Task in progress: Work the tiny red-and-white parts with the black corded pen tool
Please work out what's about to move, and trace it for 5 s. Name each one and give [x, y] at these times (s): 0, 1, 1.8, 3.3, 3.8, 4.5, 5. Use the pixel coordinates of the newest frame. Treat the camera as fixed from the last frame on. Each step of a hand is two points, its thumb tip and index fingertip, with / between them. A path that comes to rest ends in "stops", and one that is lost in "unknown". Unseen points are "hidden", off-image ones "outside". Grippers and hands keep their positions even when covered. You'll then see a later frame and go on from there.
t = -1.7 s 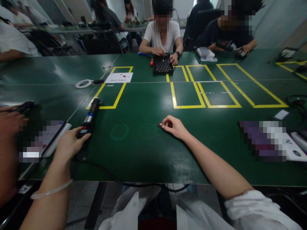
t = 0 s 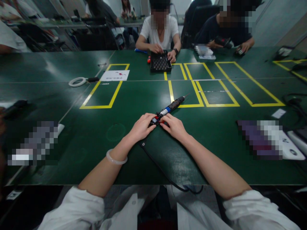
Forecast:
black corded electric screwdriver: [166, 111] [166, 111] [167, 111] hidden [73, 121] stops
tiny red-and-white switch part: [158, 119] [158, 119] [159, 120] hidden [69, 133] [157, 122] [159, 123]

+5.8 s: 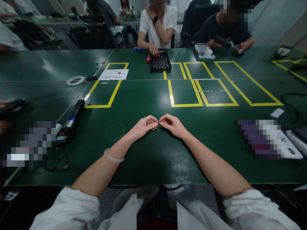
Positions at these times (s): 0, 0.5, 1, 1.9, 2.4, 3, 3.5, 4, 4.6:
black corded electric screwdriver: [71, 121] [71, 121] [71, 121] [71, 121] [71, 121] [71, 122] [115, 113] [161, 112] [163, 112]
left hand: [159, 125]/[158, 123] [159, 125]/[157, 121] [159, 126]/[157, 123] [157, 125]/[156, 120] [93, 126]/[84, 119] [78, 134]/[68, 134] [115, 128]/[110, 122] [154, 126]/[154, 115] [157, 126]/[157, 115]

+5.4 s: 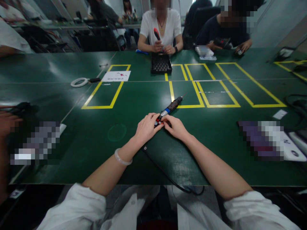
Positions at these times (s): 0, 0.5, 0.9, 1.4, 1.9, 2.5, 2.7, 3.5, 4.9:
black corded electric screwdriver: [166, 112] [165, 112] [162, 112] [124, 114] [80, 124] [73, 127] stops
left hand: [162, 125]/[160, 115] [162, 125]/[162, 115] [158, 125]/[157, 114] [122, 126]/[117, 117] [82, 136]/[74, 131] [77, 139]/[68, 139] [72, 136]/[65, 138] [160, 121]/[158, 122] [160, 127]/[159, 123]

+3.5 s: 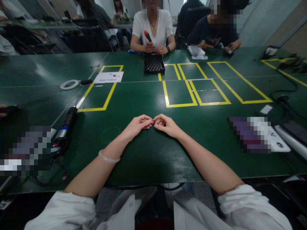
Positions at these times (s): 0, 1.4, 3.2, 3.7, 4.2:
black corded electric screwdriver: [63, 130] [63, 130] hidden [91, 120] [150, 111]

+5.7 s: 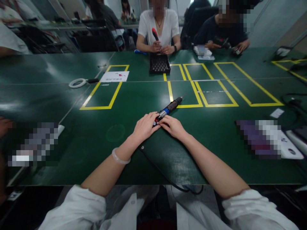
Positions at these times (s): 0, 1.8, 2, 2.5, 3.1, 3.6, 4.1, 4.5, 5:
black corded electric screwdriver: [164, 112] [72, 129] stops
left hand: [160, 125]/[160, 116] [73, 142]/[63, 138] [75, 143]/[65, 141] [73, 139]/[70, 134] [158, 122]/[160, 116] [155, 119]/[156, 124] [159, 126]/[157, 124] stops

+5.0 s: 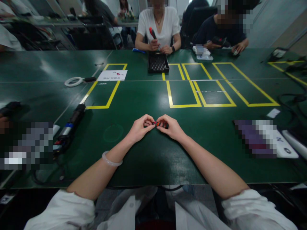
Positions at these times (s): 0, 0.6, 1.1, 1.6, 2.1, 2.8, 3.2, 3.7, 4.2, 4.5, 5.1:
black corded electric screwdriver: [69, 127] [69, 127] [69, 127] [67, 129] [93, 119] [160, 112] [162, 112] [163, 112] [163, 113] [161, 113] [106, 123]
tiny red-and-white switch part: [156, 124] [156, 124] [156, 124] [156, 124] [156, 125] [157, 123] [157, 123] [157, 123] [157, 122] [153, 122] [99, 136]
left hand: [156, 126]/[154, 123] [156, 124]/[155, 123] [120, 124]/[116, 111] [66, 147]/[59, 143] [94, 137]/[88, 130] [151, 128]/[154, 118] [153, 128]/[156, 118] [157, 127]/[156, 118] [157, 125]/[154, 120] [154, 125]/[151, 119] [102, 139]/[96, 134]

